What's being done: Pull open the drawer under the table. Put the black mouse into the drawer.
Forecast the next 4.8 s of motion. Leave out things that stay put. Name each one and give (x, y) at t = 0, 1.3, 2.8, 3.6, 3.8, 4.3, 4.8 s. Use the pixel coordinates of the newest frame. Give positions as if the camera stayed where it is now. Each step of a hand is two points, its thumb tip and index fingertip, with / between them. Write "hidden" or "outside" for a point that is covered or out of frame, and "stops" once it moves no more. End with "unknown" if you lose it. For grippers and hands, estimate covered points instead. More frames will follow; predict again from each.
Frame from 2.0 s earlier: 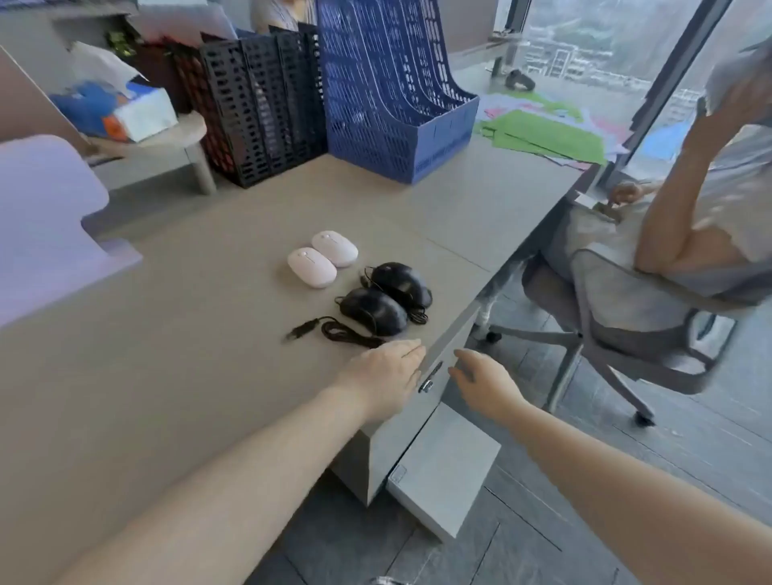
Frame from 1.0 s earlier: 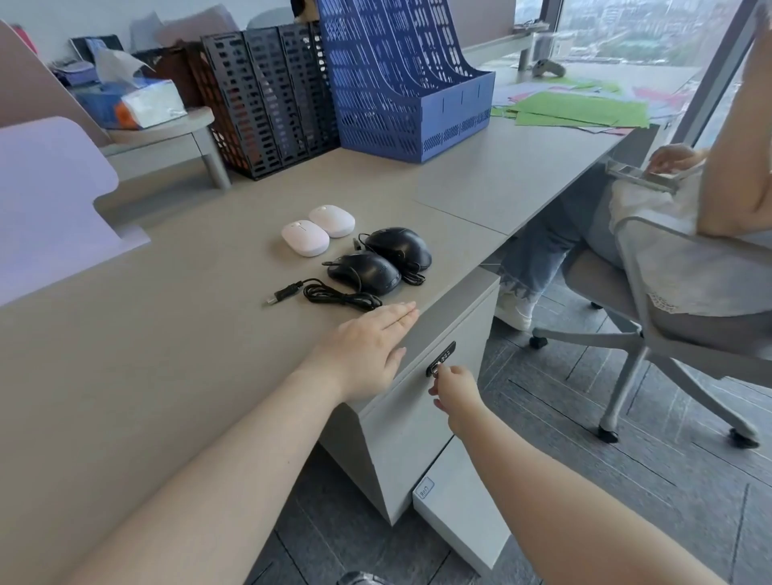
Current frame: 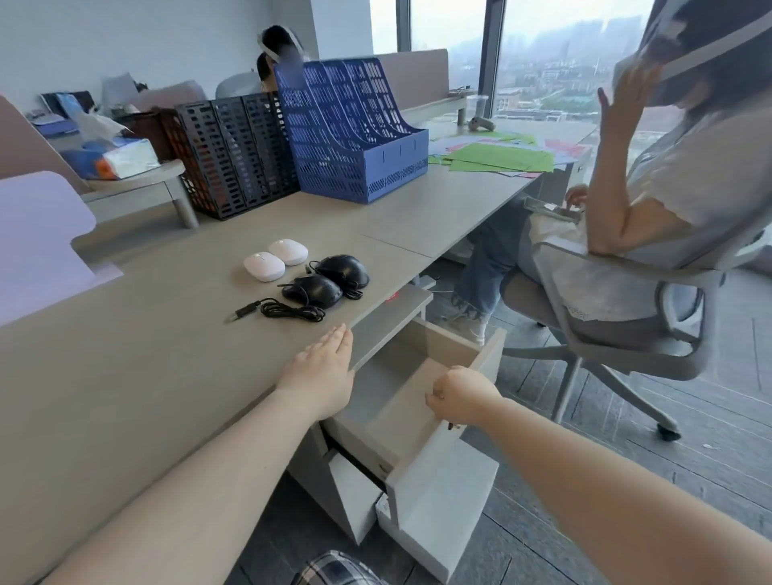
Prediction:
light wooden drawer: (440, 434) (478, 447) stops
black wired mouse: (312, 291) (312, 291) (411, 367) (400, 408) stops
black wired mouse: (343, 271) (343, 271) (439, 349) (433, 387) stops
left hand: (353, 359)/(348, 318) (336, 316)/(298, 282) (429, 392)/(415, 347) (414, 424)/(420, 403) (420, 423)/(418, 398) (425, 422)/(398, 403) (382, 299)/(374, 308)
right hand: (432, 391)/(452, 414) (398, 329)/(408, 341) (443, 369)/(435, 334) (434, 404)/(427, 373) (429, 403)/(424, 371) (431, 398)/(428, 367) (407, 299)/(402, 295)

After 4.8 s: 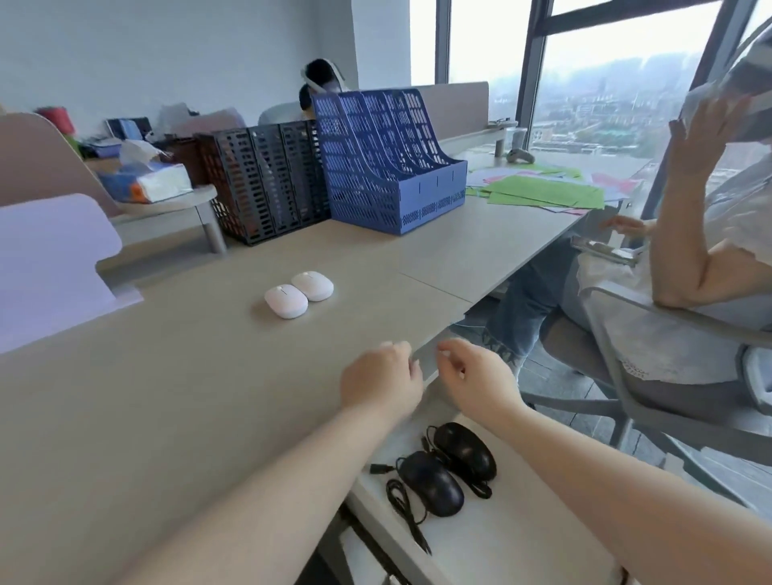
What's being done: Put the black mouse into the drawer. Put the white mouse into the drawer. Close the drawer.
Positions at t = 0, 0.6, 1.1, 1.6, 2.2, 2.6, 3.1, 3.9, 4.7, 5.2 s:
light wooden drawer: (513, 525) (513, 525) (513, 525) (513, 525) (513, 525) (513, 525) (513, 525) (513, 525) (479, 525) (423, 471)
white wireless mouse: (286, 302) (286, 302) (294, 300) (308, 329) (471, 439) (507, 515) (500, 555) (509, 559) (443, 515) (443, 515)
white wireless mouse: (312, 286) (312, 286) (313, 283) (352, 300) (524, 431) (533, 491) (519, 523) (526, 524) stops
left hand: (414, 354)/(404, 363) (315, 307)/(276, 282) (321, 304)/(284, 279) (342, 332)/(293, 302) (516, 453)/(451, 390) (552, 525)/(489, 476) (537, 560)/(482, 508) outside/(480, 507) (416, 367)/(394, 330) (400, 343)/(377, 320)
right hand: (443, 354)/(437, 347) (335, 300)/(345, 282) (308, 289)/(325, 281) (352, 314)/(362, 310) (523, 455)/(532, 411) (538, 514)/(534, 468) (534, 553)/(514, 486) (536, 494)/(533, 465) (569, 467)/(599, 431) (474, 401)/(466, 408)

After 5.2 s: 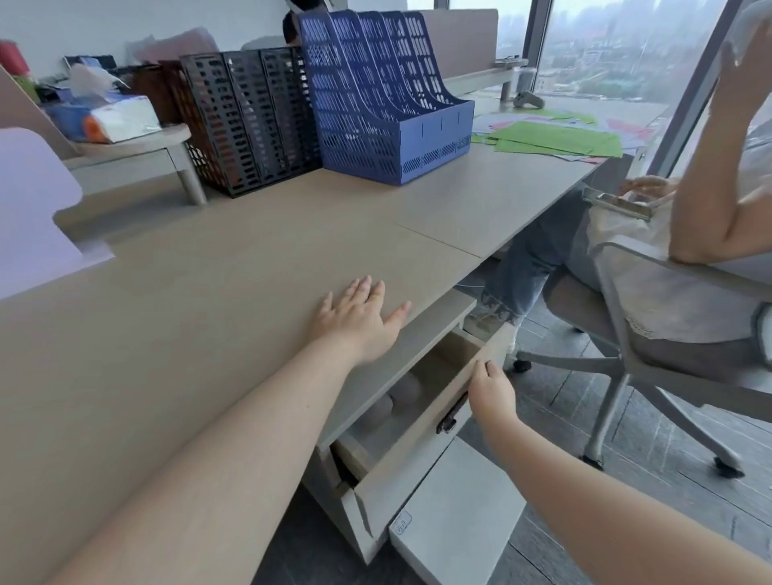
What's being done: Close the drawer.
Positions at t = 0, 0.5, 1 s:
light wooden drawer: (428, 434) (403, 402) (401, 400)
right hand: (483, 364)/(473, 371) (435, 370)/(427, 372) (435, 367)/(429, 375)

